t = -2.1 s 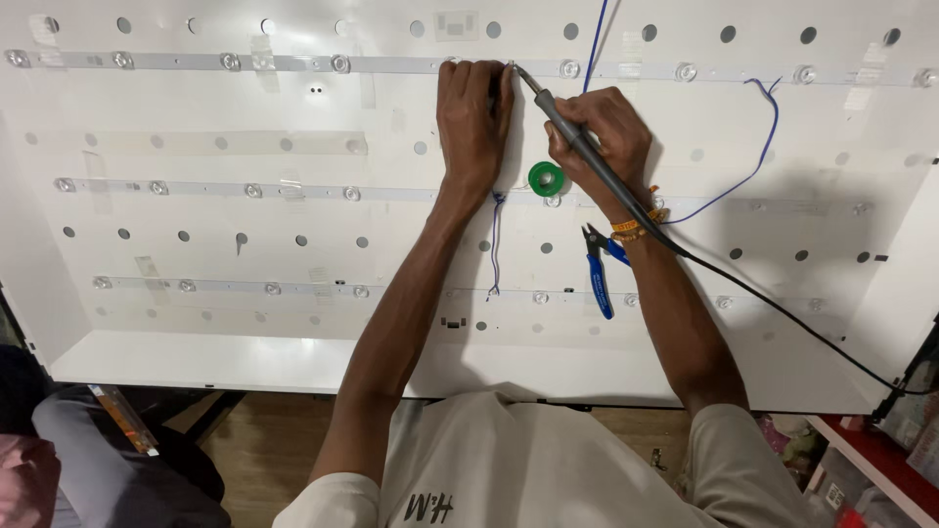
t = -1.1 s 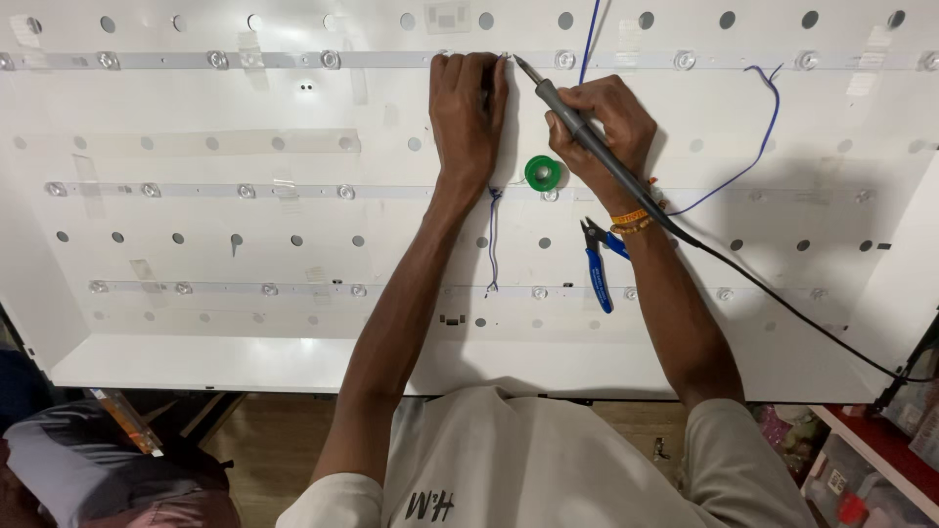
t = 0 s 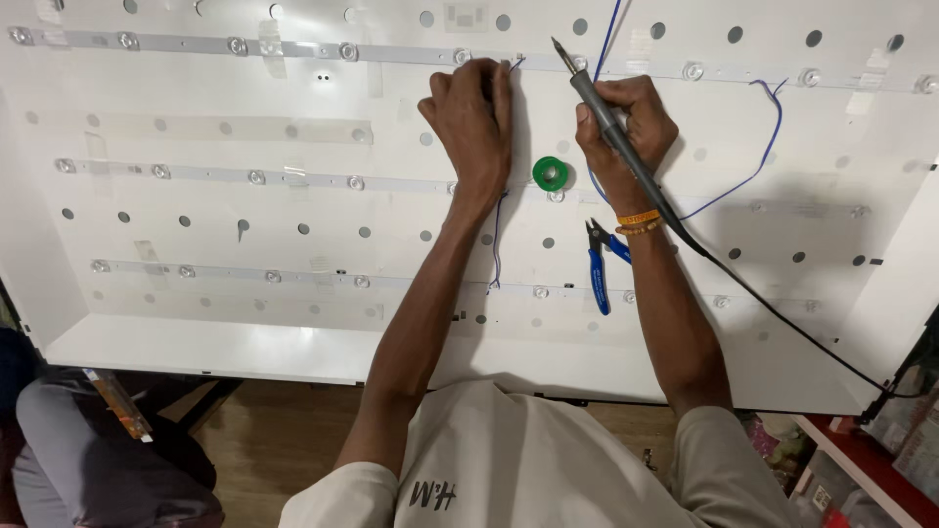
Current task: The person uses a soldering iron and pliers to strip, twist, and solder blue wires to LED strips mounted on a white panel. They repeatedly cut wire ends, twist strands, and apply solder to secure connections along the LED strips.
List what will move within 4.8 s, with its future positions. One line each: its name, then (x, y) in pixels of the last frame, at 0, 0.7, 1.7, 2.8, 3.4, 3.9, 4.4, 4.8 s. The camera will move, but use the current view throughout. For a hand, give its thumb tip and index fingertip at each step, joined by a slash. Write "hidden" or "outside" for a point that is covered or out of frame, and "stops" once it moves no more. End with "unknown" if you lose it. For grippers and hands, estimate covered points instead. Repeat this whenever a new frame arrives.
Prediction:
grey soldering iron: (618, 138) (625, 137) (630, 134) (637, 131) (636, 130) (638, 131) (636, 129) (624, 136)
short blue and white wire: (515, 65) (512, 69) (515, 63) (506, 90) (515, 69) (509, 165) (517, 126) (519, 124)
left hand: (504, 67)/(496, 69) (498, 98)/(497, 70) (511, 68)/(504, 65) (517, 70)/(506, 70) (510, 73)/(497, 67) (499, 89)/(505, 64) stops
right hand: (581, 107)/(597, 92) (593, 103)/(606, 91) (597, 99)/(611, 87) (602, 93)/(618, 83) (602, 94)/(620, 82) (602, 94)/(620, 84) (604, 95)/(620, 83) (583, 104)/(596, 90)

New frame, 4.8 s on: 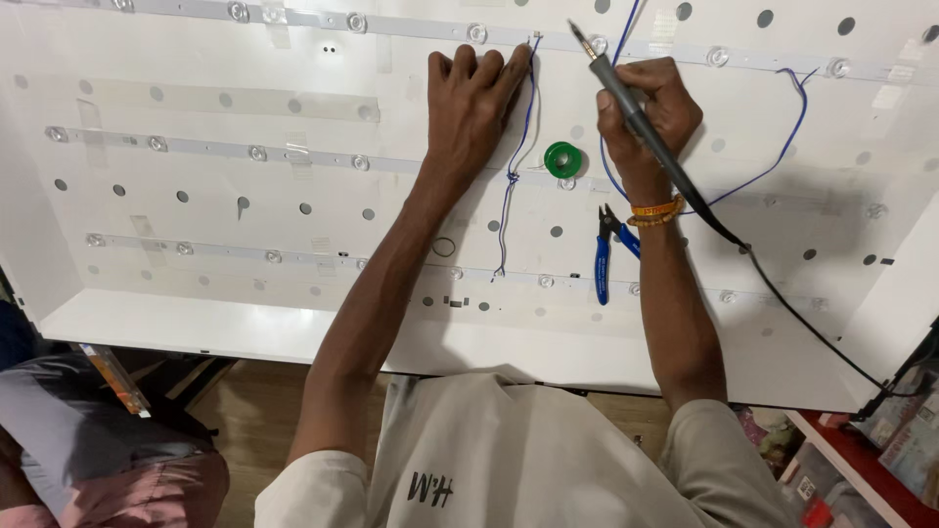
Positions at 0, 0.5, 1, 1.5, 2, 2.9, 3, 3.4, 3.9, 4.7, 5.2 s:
grey soldering iron: (643, 128) (622, 120) (622, 121) (630, 117) (646, 121) (760, 302) (761, 310) (761, 339) (761, 307) (782, 262) (729, 227)
long blue and white wire: (731, 192) (731, 192) (731, 192) (731, 192) (731, 192) (731, 192) (731, 192) (667, 200) (669, 226) (601, 275) (593, 276)
short blue and white wire: (531, 110) (543, 95) (544, 93) (541, 91) (545, 119) (656, 396) stops
left hand: (518, 70)/(522, 45) (518, 74)/(525, 42) (519, 72)/(526, 40) (517, 72)/(526, 42) (517, 75)/(527, 43) (603, 198)/(601, 185) (664, 180)/(663, 162) (766, 73)/(749, 74) (675, 53)/(661, 24) (683, 215)/(690, 160) (642, 182)/(651, 161)
right hand: (602, 91)/(616, 77) (575, 98)/(585, 81) (575, 97)/(583, 84) (583, 92)/(595, 72) (603, 88)/(615, 72) (773, 268)/(786, 253) (777, 285)/(790, 271) (781, 315)/(792, 301) (777, 281)/(786, 262) (713, 225)/(770, 236) (669, 182)/(723, 181)

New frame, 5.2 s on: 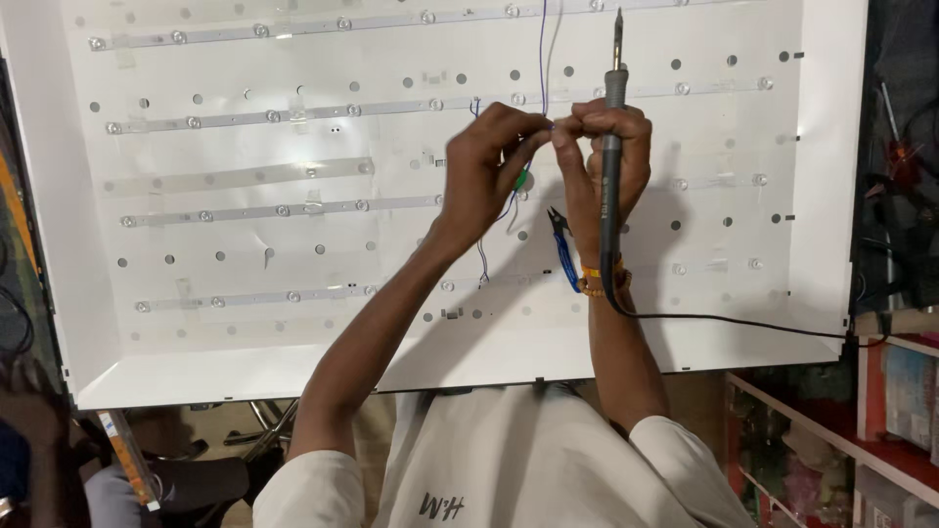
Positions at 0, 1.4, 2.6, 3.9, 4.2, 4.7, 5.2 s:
grey soldering iron: (612, 154) (589, 157) (564, 145) (565, 146) (564, 146) (571, 147) (588, 140)
long blue and white wire: (514, 202) (481, 188) stops
left hand: (540, 134)/(542, 118) (482, 58)/(478, 59) (500, 71)/(500, 75) (499, 74)/(499, 75) (497, 76)/(498, 74) (498, 77)/(499, 72) (493, 70)/(501, 70)
right hand: (562, 133)/(592, 117) (563, 131)/(578, 122) (534, 130)/(543, 115) (536, 131)/(545, 116) (536, 132)/(545, 117) (542, 128)/(551, 117) (559, 118)/(573, 112)

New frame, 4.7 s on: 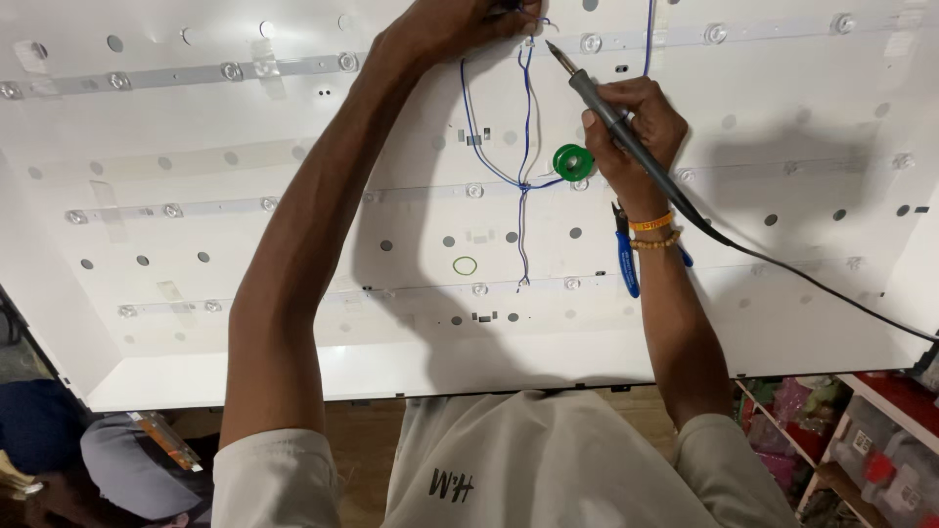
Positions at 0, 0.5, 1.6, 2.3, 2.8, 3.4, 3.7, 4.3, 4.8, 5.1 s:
grey soldering iron: (624, 135) (647, 128) (651, 124) (638, 130) (628, 124) (621, 119) (623, 117) (639, 116) (656, 113) (662, 109)
left hand: (529, 26)/(531, 18) (524, 16)/(533, 14) (514, 40)/(515, 35) (519, 31)/(522, 21) (516, 29)/(521, 20) (518, 29)/(522, 18) (520, 30)/(527, 18) (518, 31)/(522, 18) (516, 32)/(517, 25) (514, 16)/(518, 4)
right hand: (588, 109)/(600, 93) (612, 97)/(630, 88) (618, 95)/(633, 87) (596, 105)/(610, 88) (587, 100)/(594, 85) (581, 95)/(585, 83) (582, 92)/(589, 81) (603, 93)/(614, 82) (618, 86)/(632, 76) (621, 76)/(637, 65)

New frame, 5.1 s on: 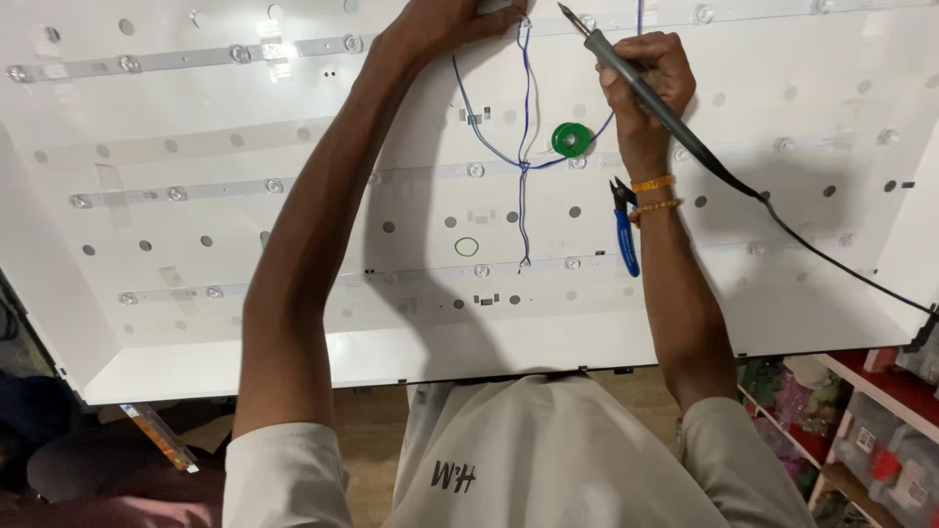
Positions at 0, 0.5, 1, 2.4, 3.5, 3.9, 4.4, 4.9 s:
grey soldering iron: (648, 98) (757, 227) outside outside hidden hidden hidden hidden
long blue and white wire: (508, 160) (518, 170) (511, 139) (517, 23) outside outside outside outside
left hand: (508, 21)/(512, 10) (494, 154)/(495, 135) (493, 155)/(497, 144) (480, 64)/(482, 69) outside (449, 0)/(462, 16) (552, 275)/(557, 275) (483, 1)/(497, 3)
right hand: (609, 69)/(624, 58) (736, 190)/(759, 182) outside/(938, 328) outside outside outside outside outside

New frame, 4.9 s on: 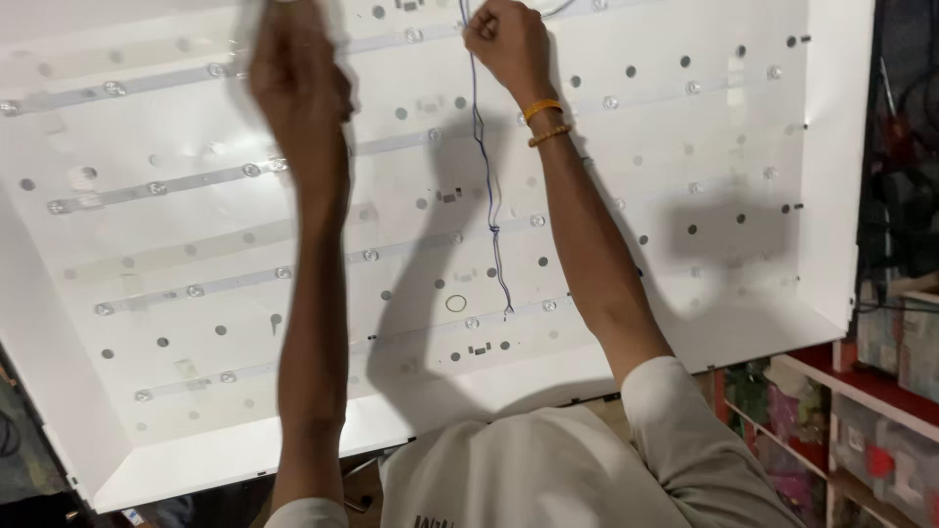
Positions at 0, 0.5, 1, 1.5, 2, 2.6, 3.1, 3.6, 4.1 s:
blue-handled cutting pliers: (580, 249) (580, 249) (580, 249) (575, 272) (634, 144) (509, 26) (507, 29) (488, 21) (491, 24)
long blue and white wire: (471, 44) (454, 18) (443, 58) (448, 53) (442, 34) (440, 34) (446, 36) (449, 41) (451, 48)
left hand: (350, 60)/(366, 62) (448, 16)/(448, 19) (432, 19)/(432, 37) (436, 23)/(443, 30) (434, 26)/(439, 29) (431, 20)/(433, 21) (440, 19)/(439, 19) (442, 20)/(443, 20) (445, 22)/(445, 29)
right hand: (468, 29)/(477, 33) (457, 26)/(461, 27) (582, 80)/(582, 74) (568, 304)/(586, 257) (664, 162)/(623, 115) (506, 43)/(502, 12) (502, 46)/(501, 16) (501, 43)/(490, 8) (500, 45)/(488, 12)

